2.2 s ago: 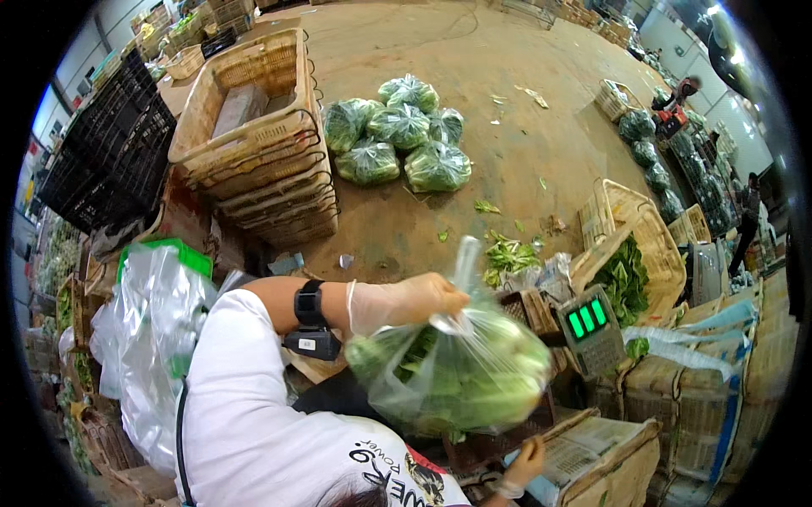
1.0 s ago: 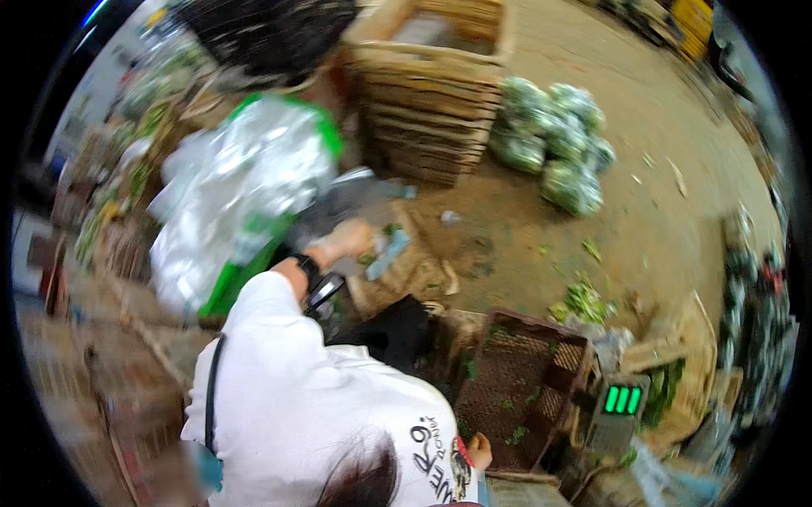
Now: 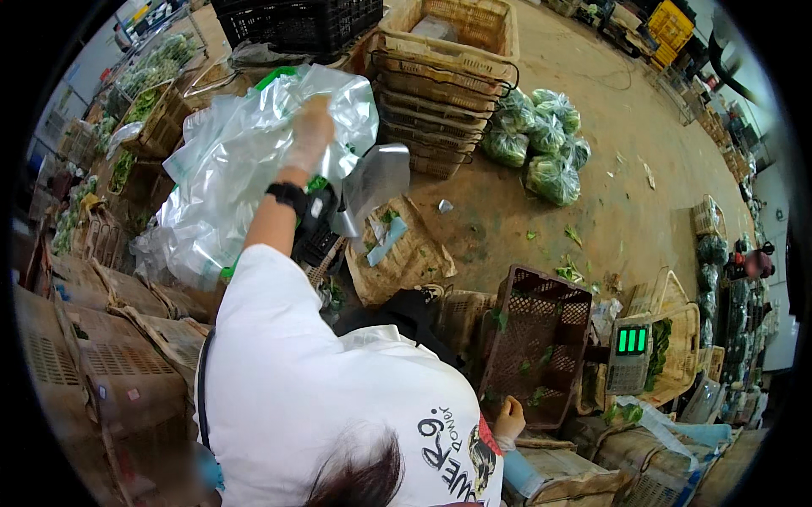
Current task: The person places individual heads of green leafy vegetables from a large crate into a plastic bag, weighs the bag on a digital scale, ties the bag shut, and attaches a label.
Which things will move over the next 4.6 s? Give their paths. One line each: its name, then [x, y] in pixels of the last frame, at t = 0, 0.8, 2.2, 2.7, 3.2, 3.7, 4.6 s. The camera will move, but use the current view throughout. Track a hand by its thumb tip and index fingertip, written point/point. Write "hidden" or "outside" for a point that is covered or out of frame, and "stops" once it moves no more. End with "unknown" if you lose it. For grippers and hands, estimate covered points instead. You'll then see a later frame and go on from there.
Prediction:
clear plastic bag: [336, 120] [338, 148] [582, 297] [552, 378] [556, 389] [554, 378] [542, 379]
left hand: [329, 107]/[329, 102] [363, 167]/[362, 170] [536, 331]/[559, 298] [542, 370]/[533, 363] [589, 359]/[585, 358] [595, 367]/[612, 354] [543, 378]/[546, 372]
right hand: [508, 400]/[509, 398] [488, 332]/[491, 327] [510, 301]/[514, 301] [581, 391]/[600, 384] [556, 414]/[553, 400] [557, 402]/[546, 397] [553, 371]/[544, 357]

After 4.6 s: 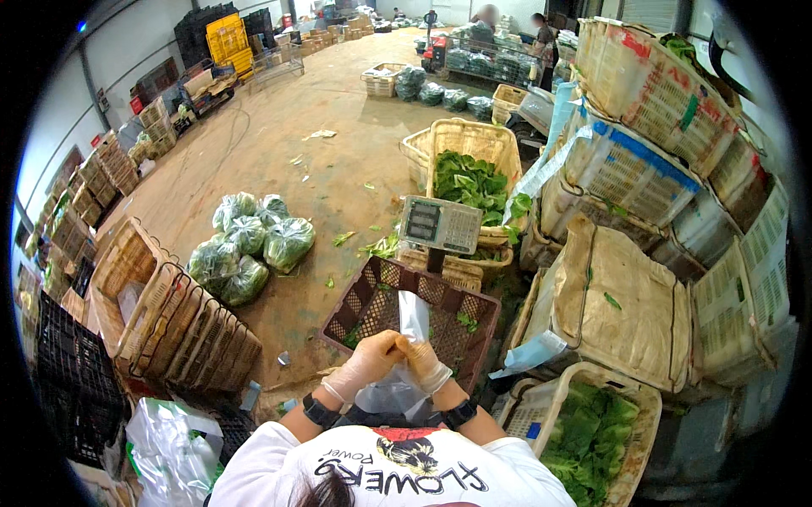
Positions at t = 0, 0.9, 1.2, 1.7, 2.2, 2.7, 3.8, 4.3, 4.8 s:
clear plastic bag: [406, 352] [405, 360] [404, 369] [401, 366] [330, 318] [320, 328] [410, 327] [408, 332] [407, 347]
left hand: [405, 351]/[402, 345] [397, 368]/[395, 369] [371, 354]/[371, 359] [378, 372]/[375, 375] [270, 315]/[267, 309] [278, 314]/[283, 315] [407, 357]/[403, 348] [412, 361]/[407, 346] [379, 329]/[389, 335]
right hand: [402, 339]/[389, 342] [395, 366]/[393, 374] [408, 368]/[407, 374] [384, 379]/[391, 393] [459, 393]/[483, 400] [471, 377]/[473, 383] [425, 337]/[418, 337] [412, 336]/[412, 349] [415, 359]/[415, 355]

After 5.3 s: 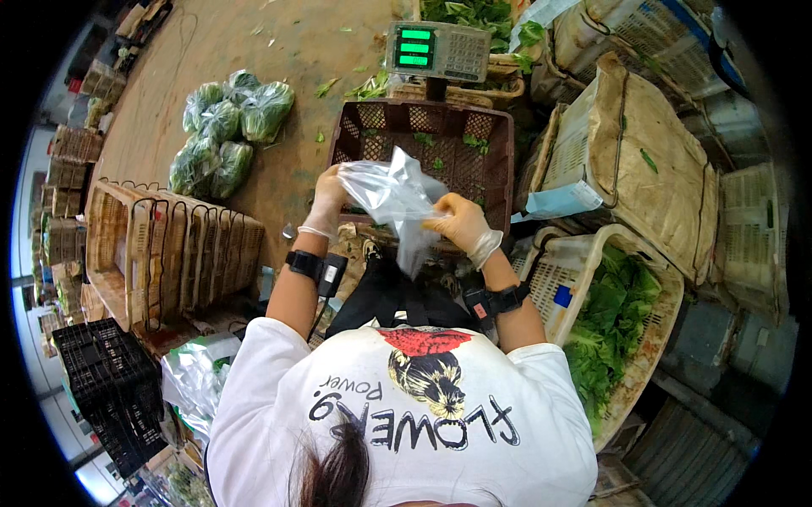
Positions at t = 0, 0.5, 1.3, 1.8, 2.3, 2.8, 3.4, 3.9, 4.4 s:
clear plastic bag: [396, 200] [400, 186] [442, 147] [417, 155] [419, 140] [416, 154] [416, 141] [429, 145] [497, 146]
left hand: [353, 167]/[364, 166] [327, 132]/[327, 133] [296, 187]/[300, 173] [385, 155]/[404, 125] [382, 193]/[380, 193] [375, 179]/[372, 175] [388, 180]/[391, 162] [403, 188]/[404, 184] [468, 199]/[458, 207]
right hand: [431, 215]/[442, 210] [476, 205]/[507, 165] [521, 181]/[520, 171] [485, 148]/[500, 166] [400, 141]/[407, 133] [459, 219]/[459, 187] [432, 197]/[424, 163] [408, 165]/[410, 175] [544, 262]/[545, 256]

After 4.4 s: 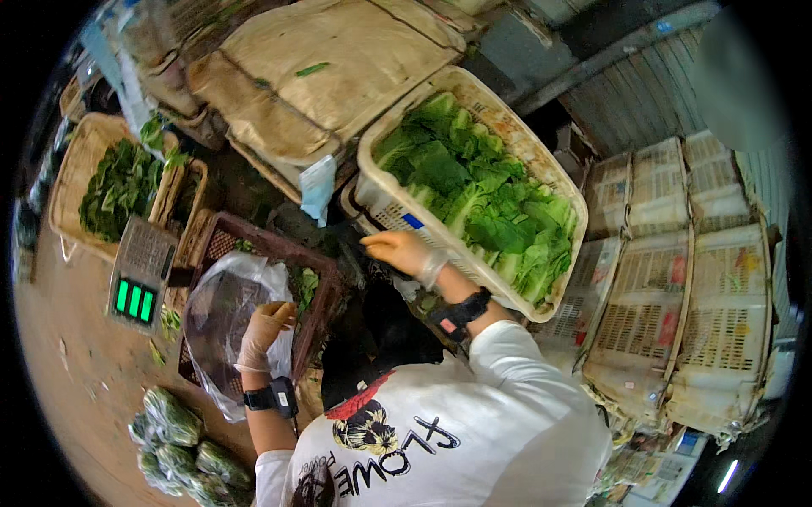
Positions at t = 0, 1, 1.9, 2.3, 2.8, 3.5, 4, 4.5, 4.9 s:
clear plastic bag: [237, 330] [522, 176] stops
bunch of leafy greens: [495, 234] [495, 234] [512, 255] [531, 246] [555, 204] [521, 212] [534, 205] [319, 255] [247, 347]
loose green leaf: hidden [499, 236] [298, 76] hidden hidden hidden hidden hidden hidden
left hand: [289, 303]/[294, 310] [487, 244]/[498, 227] [373, 104]/[369, 105] [453, 254]/[425, 245] [456, 236]/[432, 230] [456, 197]/[456, 211] [501, 219]/[489, 208] [280, 321]/[265, 294] [234, 357]/[222, 348]
right hand: [371, 253]/[365, 244] [493, 287]/[502, 294] [499, 276]/[494, 278] [525, 280]/[521, 277] [540, 251]/[531, 235] [523, 248]/[506, 238] [529, 263]/[516, 253] [424, 279]/[404, 275] [278, 363]/[278, 358]

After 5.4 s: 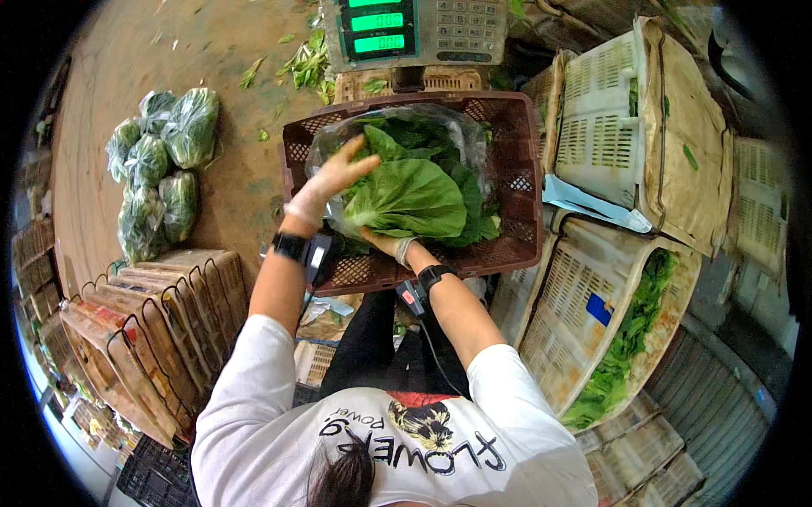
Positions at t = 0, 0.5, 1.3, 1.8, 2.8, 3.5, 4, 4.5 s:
clear plastic bag: [403, 171] [410, 180] [417, 182] [402, 177] [402, 175] [392, 181] [416, 176] [337, 134]
bunch of leafy greens: [406, 190] [408, 189] [411, 207] [393, 204] [393, 204] [383, 184] [405, 185] [405, 185]
left hand: [377, 163]/[359, 136] [407, 213]/[411, 159] [360, 216]/[355, 185] [345, 240]/[332, 227] [338, 204]/[310, 164] [266, 191]/[308, 178] [296, 166]/[320, 151] [267, 124]/[280, 119]
right hand: [358, 233]/[357, 221] [474, 206]/[481, 202] [521, 180]/[551, 162] [461, 214]/[485, 179] [362, 263]/[352, 239] [367, 219]/[357, 176] [536, 185]/[500, 177] [497, 155]/[468, 144]

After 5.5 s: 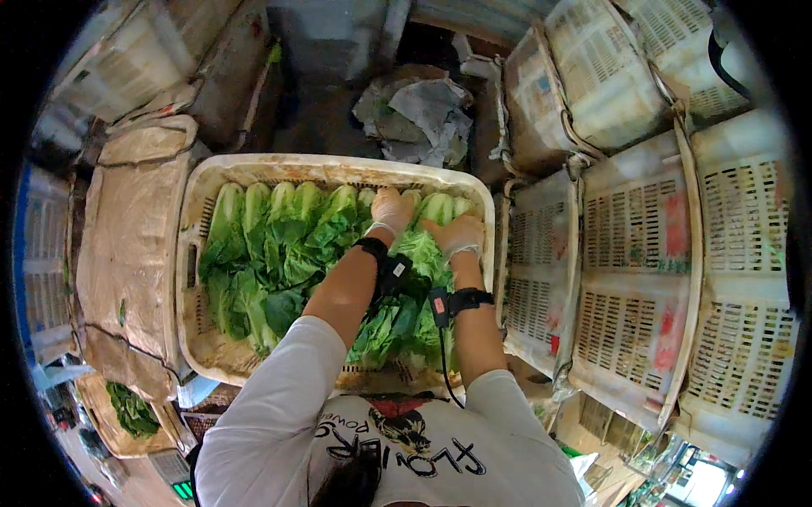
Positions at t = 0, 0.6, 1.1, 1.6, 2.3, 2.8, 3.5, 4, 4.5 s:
clear plastic bag: hidden hidden [246, 447] [246, 447] [246, 447] [246, 447] [246, 447] [246, 447] [251, 465]
bunch of leafy greens: [431, 234] [417, 236] [405, 253] outside outside outside outside outside outside
left hand: [417, 192]/[398, 190] [410, 222]/[390, 191] [390, 277]/[373, 200] outside outside outside outside outside outside
right hand: [424, 225]/[475, 212] [428, 245]/[473, 212] [407, 282]/[458, 215] outside/[171, 465] outside/[229, 502] outside outside outside outside

